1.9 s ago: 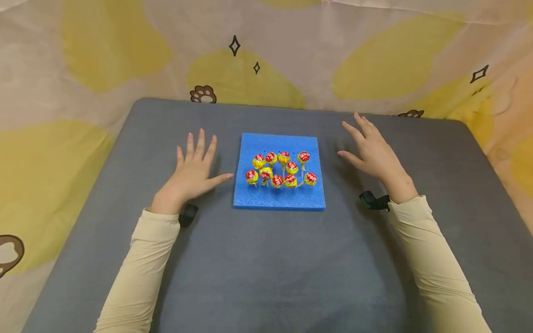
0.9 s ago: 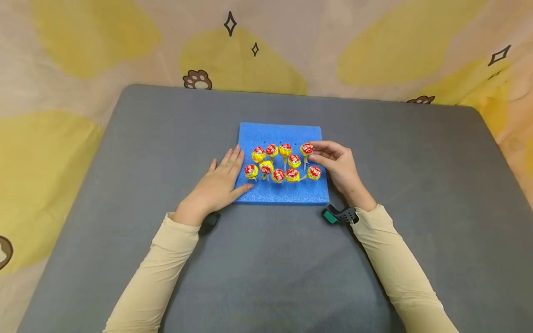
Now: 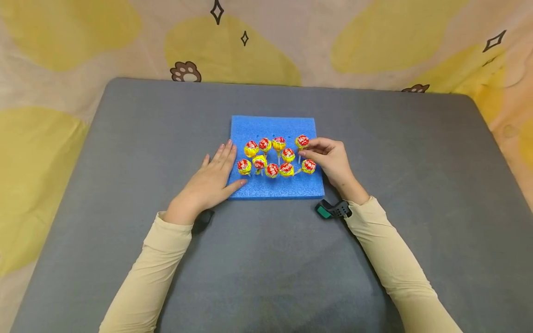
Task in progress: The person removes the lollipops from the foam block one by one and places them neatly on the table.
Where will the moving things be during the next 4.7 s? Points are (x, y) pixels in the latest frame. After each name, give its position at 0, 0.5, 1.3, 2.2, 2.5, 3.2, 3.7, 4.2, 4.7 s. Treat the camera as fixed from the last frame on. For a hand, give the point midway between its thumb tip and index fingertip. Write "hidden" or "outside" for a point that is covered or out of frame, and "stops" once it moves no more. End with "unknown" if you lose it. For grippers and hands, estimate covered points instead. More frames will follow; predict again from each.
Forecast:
yellow and red wrapped lollipop: (302, 142) (308, 137) (321, 129) (329, 135) (326, 137) (327, 138) (328, 136) stops
right hand: (298, 150) (302, 145) (315, 139) (326, 142) (323, 144) (324, 146) (326, 142) stops

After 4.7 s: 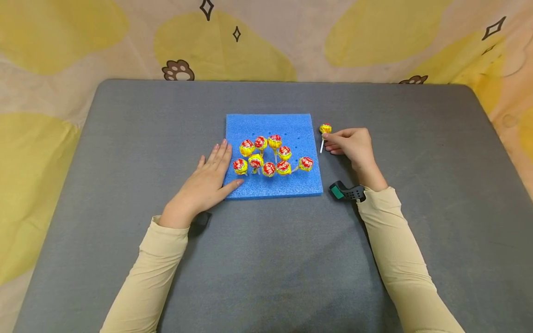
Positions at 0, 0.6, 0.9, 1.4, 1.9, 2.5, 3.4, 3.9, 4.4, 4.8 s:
right hand: (321, 137) (327, 139) (329, 135) (329, 135) (330, 134) (322, 138) (307, 161) (302, 164) (303, 163) (306, 157)

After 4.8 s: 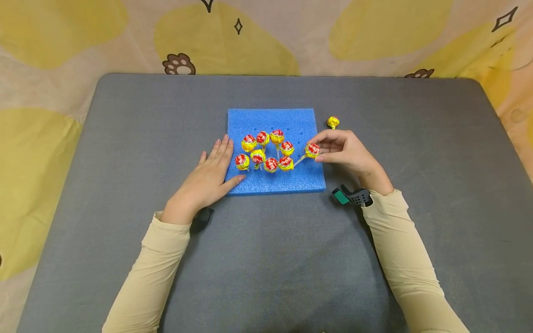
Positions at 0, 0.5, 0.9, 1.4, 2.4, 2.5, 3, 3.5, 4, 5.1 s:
yellow and red wrapped lollipop: (312, 151) (322, 138) (336, 128) (352, 118) (356, 120) (356, 120) (350, 123) (348, 123) stops
right hand: (308, 152) (319, 137) (336, 127) (352, 117) (356, 117) (354, 118) (346, 121) stops

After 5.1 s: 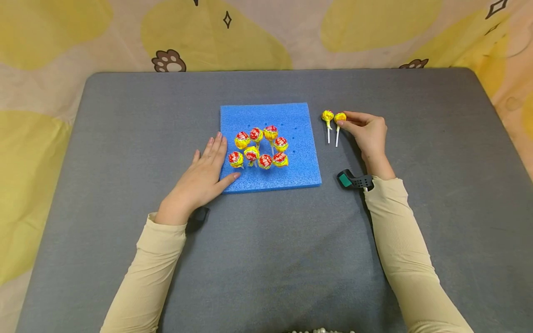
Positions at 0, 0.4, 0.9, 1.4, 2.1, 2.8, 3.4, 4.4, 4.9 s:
right hand: (338, 116) (339, 116) (337, 117) (344, 112) (346, 112) (336, 109) (312, 122) (283, 144) (280, 144)

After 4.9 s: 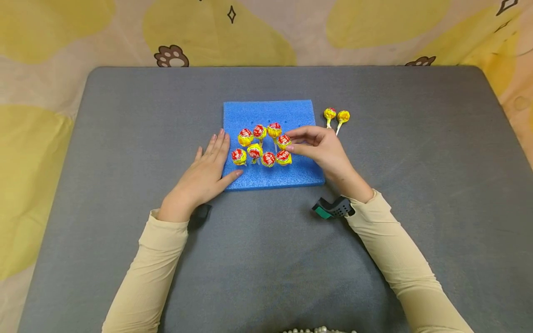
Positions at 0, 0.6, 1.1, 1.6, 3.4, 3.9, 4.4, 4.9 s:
yellow and red wrapped lollipop: (284, 142) (285, 141) (290, 136) (295, 131) (336, 113) (347, 112) (354, 113) (358, 118)
right hand: (283, 142) (283, 141) (288, 136) (295, 130) (335, 109) (346, 107) (354, 108) (358, 114)

